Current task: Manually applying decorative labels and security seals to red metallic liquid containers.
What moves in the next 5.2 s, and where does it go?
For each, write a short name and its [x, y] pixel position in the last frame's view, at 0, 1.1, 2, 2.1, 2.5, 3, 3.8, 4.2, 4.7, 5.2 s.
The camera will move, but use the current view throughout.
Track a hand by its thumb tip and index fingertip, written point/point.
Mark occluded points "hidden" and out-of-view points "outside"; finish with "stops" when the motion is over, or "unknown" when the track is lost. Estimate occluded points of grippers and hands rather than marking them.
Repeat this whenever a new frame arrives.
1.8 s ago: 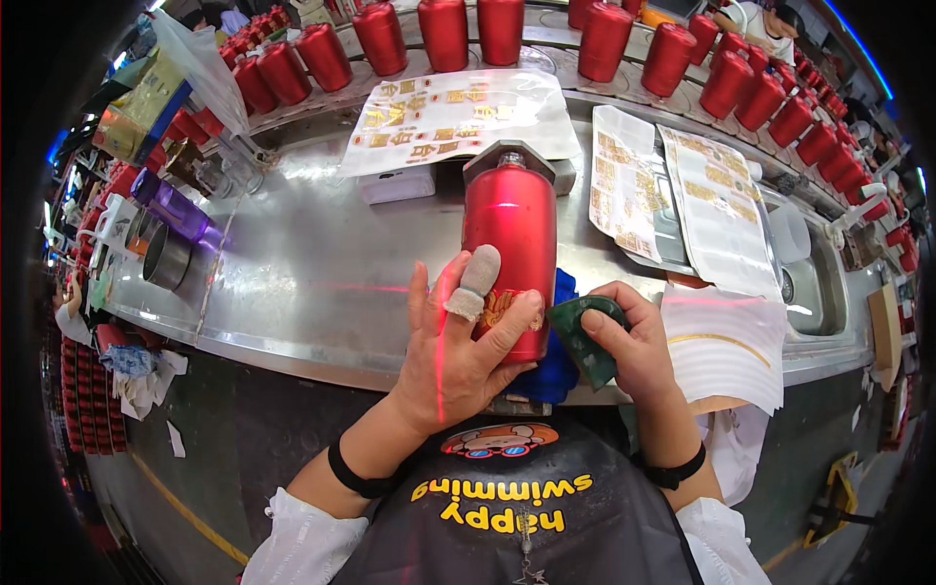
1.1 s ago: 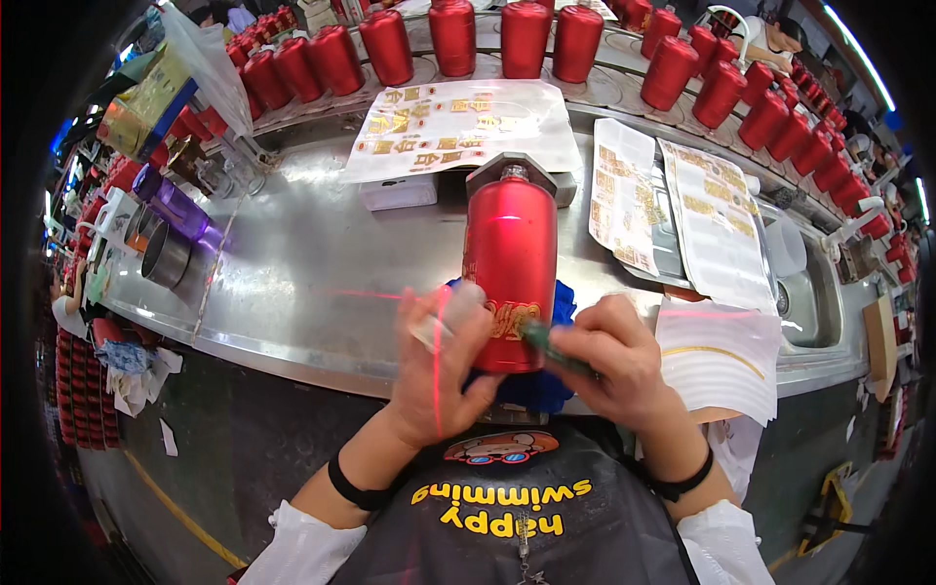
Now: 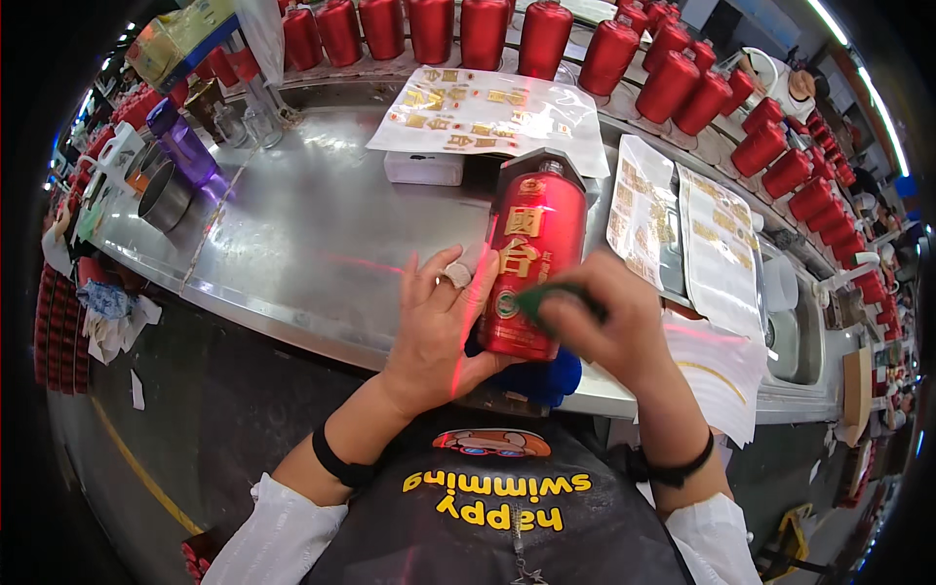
dark green scraper: [553, 303] [600, 273] [565, 321] [572, 310] [576, 314] [589, 308] [601, 302] [574, 342] stops
left hand: [514, 356]/[489, 253] [518, 356]/[482, 253] [527, 357]/[484, 254] [526, 357]/[485, 255] [524, 355]/[483, 258] [535, 357]/[487, 254] [524, 359]/[484, 253] [523, 358]/[485, 255] [496, 308]/[483, 259] [490, 339]/[462, 264]
right hand: [567, 272]/[576, 254] [571, 286]/[578, 266] [559, 321]/[563, 289] [552, 337]/[553, 308] [553, 340]/[555, 311] [556, 333]/[562, 299] [573, 321]/[586, 294] [557, 372]/[563, 342] [575, 329]/[579, 325] [577, 327]/[578, 327]

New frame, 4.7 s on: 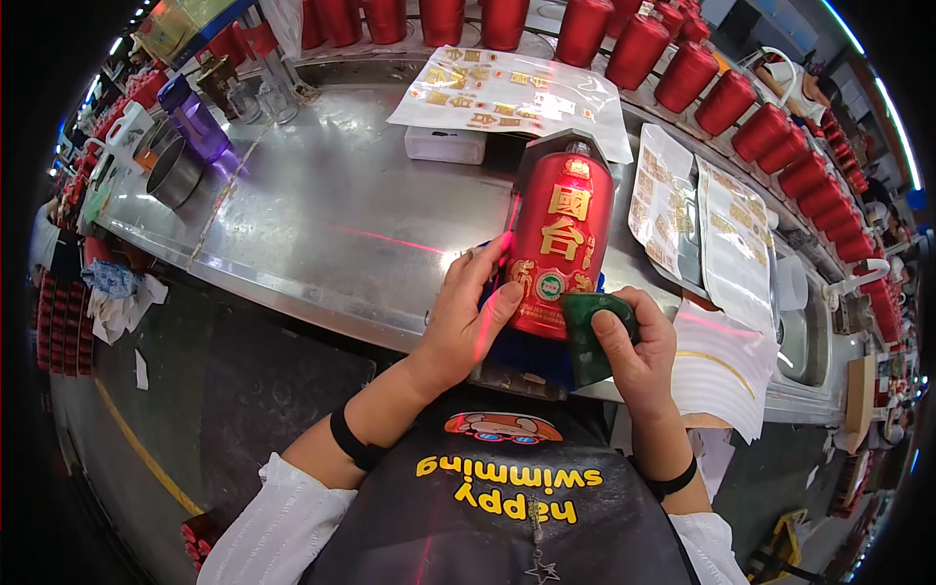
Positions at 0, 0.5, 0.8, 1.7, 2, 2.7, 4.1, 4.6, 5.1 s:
dark green scraper: [592, 332] [596, 333] [609, 328] [699, 367] hidden hidden hidden hidden hidden
thin gold decal strip: [717, 363] [717, 363] [717, 363] [717, 363] [648, 363] hidden [549, 330] [546, 327] [543, 324]
left hand: [517, 289]/[504, 239] [511, 321]/[483, 243] [527, 351]/[561, 306] [531, 325]/[537, 229] [528, 323]/[551, 244] [512, 319]/[531, 238] [521, 316]/[496, 275] [516, 310]/[494, 266] [516, 309]/[492, 263]
right hand: [596, 314]/[599, 311] [598, 313]/[598, 313] [623, 323]/[629, 296] [671, 378]/[674, 346] [672, 355]/[683, 316] [708, 314]/[713, 310] [575, 340]/[585, 339] stops

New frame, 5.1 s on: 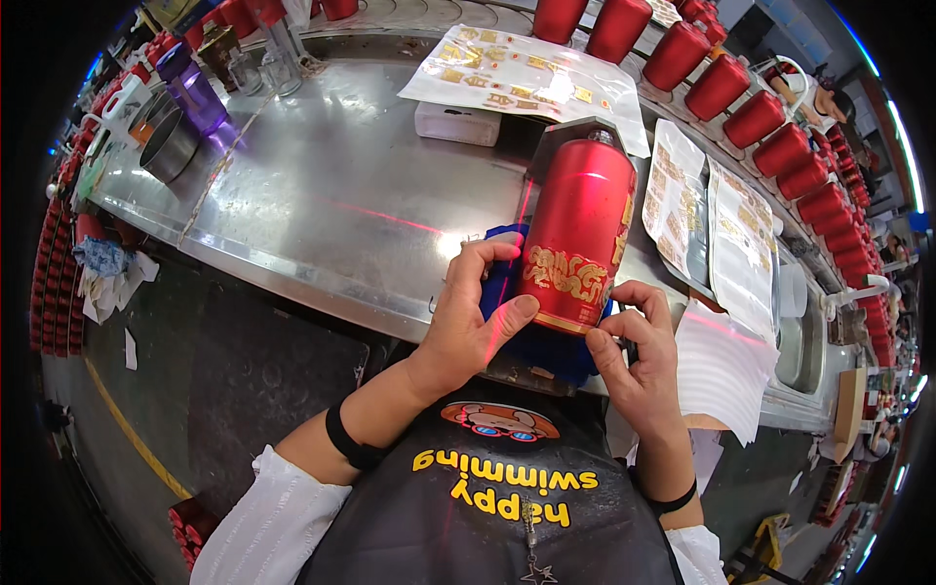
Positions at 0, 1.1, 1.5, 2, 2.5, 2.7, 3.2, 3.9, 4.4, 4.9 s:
thin gold decal strip: [563, 323] [572, 325] [585, 330] [589, 335] [581, 336] [592, 338] [591, 337] [579, 333] stops
left hand: [535, 305]/[511, 255] [521, 349]/[530, 343] [520, 354]/[535, 360] [527, 350]/[543, 358] [519, 353]/[536, 357] [530, 348]/[545, 359] [527, 345]/[546, 359] [515, 355]/[532, 357] [504, 356]/[525, 358] [505, 360]/[530, 357]
right hand: [590, 337]/[601, 336] [599, 335]/[601, 337] [616, 343]/[616, 349] [611, 360]/[621, 358] [613, 361]/[620, 361] [614, 354]/[622, 358] [615, 349]/[621, 353] [615, 342]/[617, 347] [616, 346]/[613, 348] [618, 361]/[625, 359]

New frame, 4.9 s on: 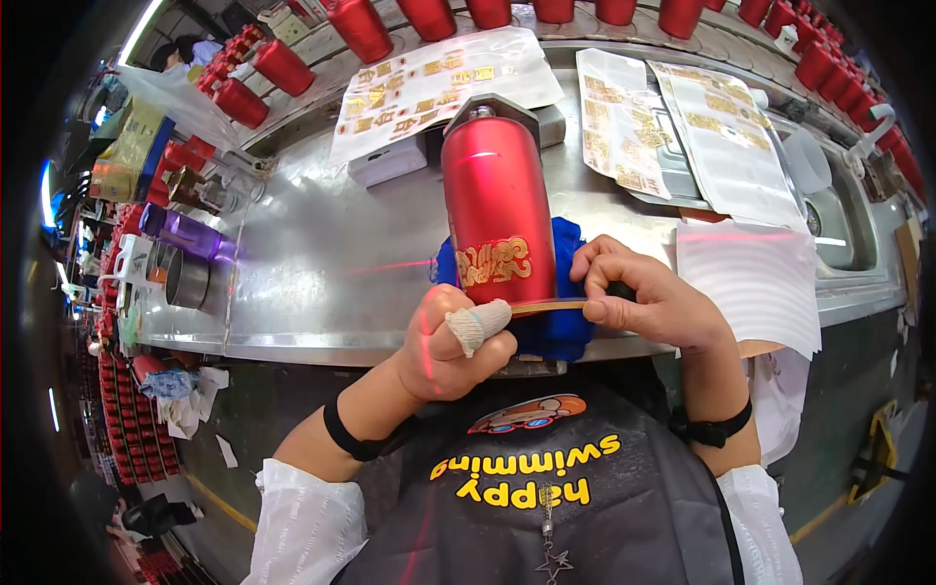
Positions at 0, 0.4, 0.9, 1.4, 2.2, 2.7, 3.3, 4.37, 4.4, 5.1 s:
dark green scraper: [620, 291] [619, 292] [617, 290] [617, 291] [610, 290] [607, 291] [608, 294] [616, 309] [610, 320] [588, 340]
thin gold decal strip: [546, 306] [553, 307] [553, 305] [551, 306] [542, 304] [529, 306] hidden [504, 312] stops
left hand: [489, 354]/[504, 344] [497, 346]/[513, 348] [503, 338]/[517, 341] [500, 337]/[512, 344] [491, 340]/[501, 342] [496, 341]/[507, 344] [512, 339]/[543, 329] [527, 302]/[508, 238] stops
right hand: [585, 318]/[604, 311] [584, 313]/[605, 311] [582, 309]/[602, 310] [580, 307]/[600, 310] [571, 305]/[592, 306] [568, 306]/[587, 307] [570, 310]/[585, 306] [605, 291]/[595, 271] [604, 295]/[595, 277] [581, 315]/[577, 305]

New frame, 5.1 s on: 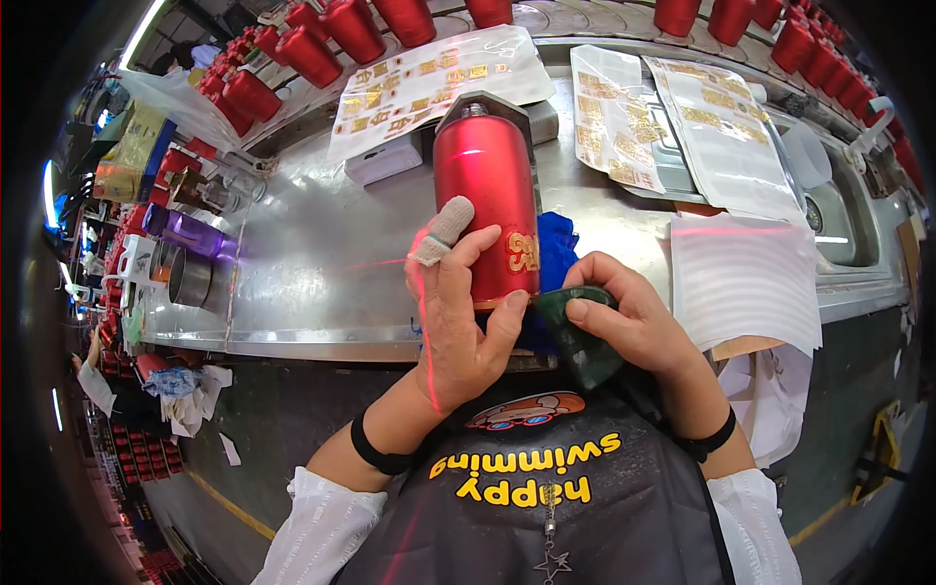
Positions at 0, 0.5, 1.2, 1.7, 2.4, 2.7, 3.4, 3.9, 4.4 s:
dark green scraper: [579, 333] [578, 332] [578, 332] [578, 333] [584, 327] [585, 329] [589, 299] [578, 273] [576, 282]
thin gold decal strip: [488, 306] [491, 305] [489, 304] [495, 304] [496, 303] [491, 306] hidden hidden [525, 273]
left hand: [512, 295]/[490, 229] [520, 289]/[494, 227] [515, 291]/[490, 228] [511, 290]/[493, 228] [511, 311]/[481, 254] [496, 344]/[516, 338] [493, 329]/[518, 317] [529, 292]/[505, 238] [539, 282]/[484, 211]
right hand: [571, 308]/[568, 299] [570, 308]/[567, 299] [569, 308]/[566, 298] [569, 309]/[566, 298] [574, 306]/[572, 293] [574, 309]/[572, 293] [587, 273]/[597, 267] [566, 242]/[561, 236] [568, 244]/[567, 242]

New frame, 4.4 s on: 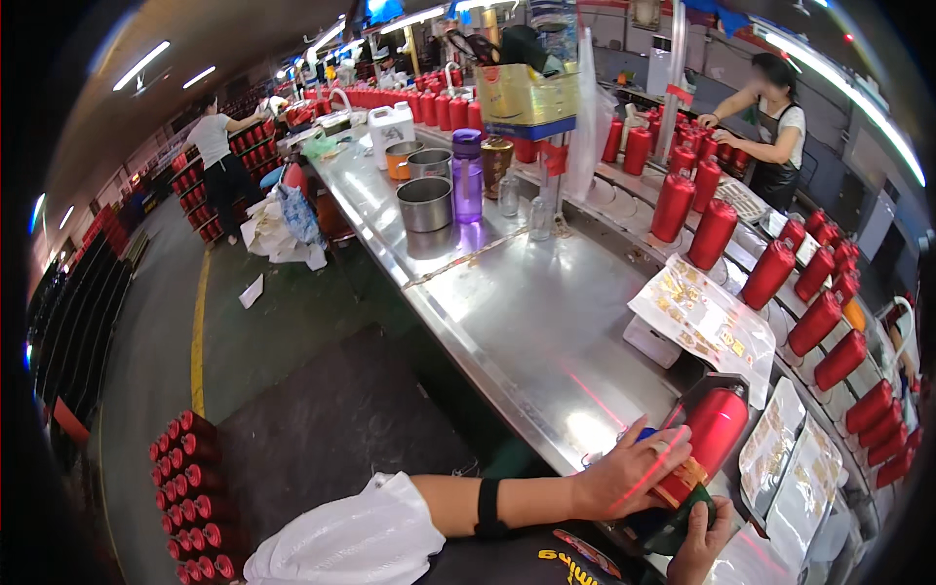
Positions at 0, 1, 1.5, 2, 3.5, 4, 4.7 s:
red metallic bottle with gold decals: [702, 443] [701, 447] [699, 444] [701, 441] [694, 423] [698, 423] [683, 429]
thin gold decal strip: [667, 496] [667, 498] [665, 493] [670, 492] hidden hidden [639, 483]
left hand: [663, 507]/[690, 445] [669, 503]/[695, 434] [660, 502]/[683, 430] [672, 501]/[689, 428] [655, 492]/[687, 474] [667, 491]/[700, 448] [630, 487]/[654, 419]
right hand: [701, 501]/[699, 499] [700, 502]/[697, 502] [701, 497]/[697, 498] [701, 496]/[698, 492] [719, 495]/[718, 482] [705, 494]/[712, 487] [683, 496]/[692, 489]

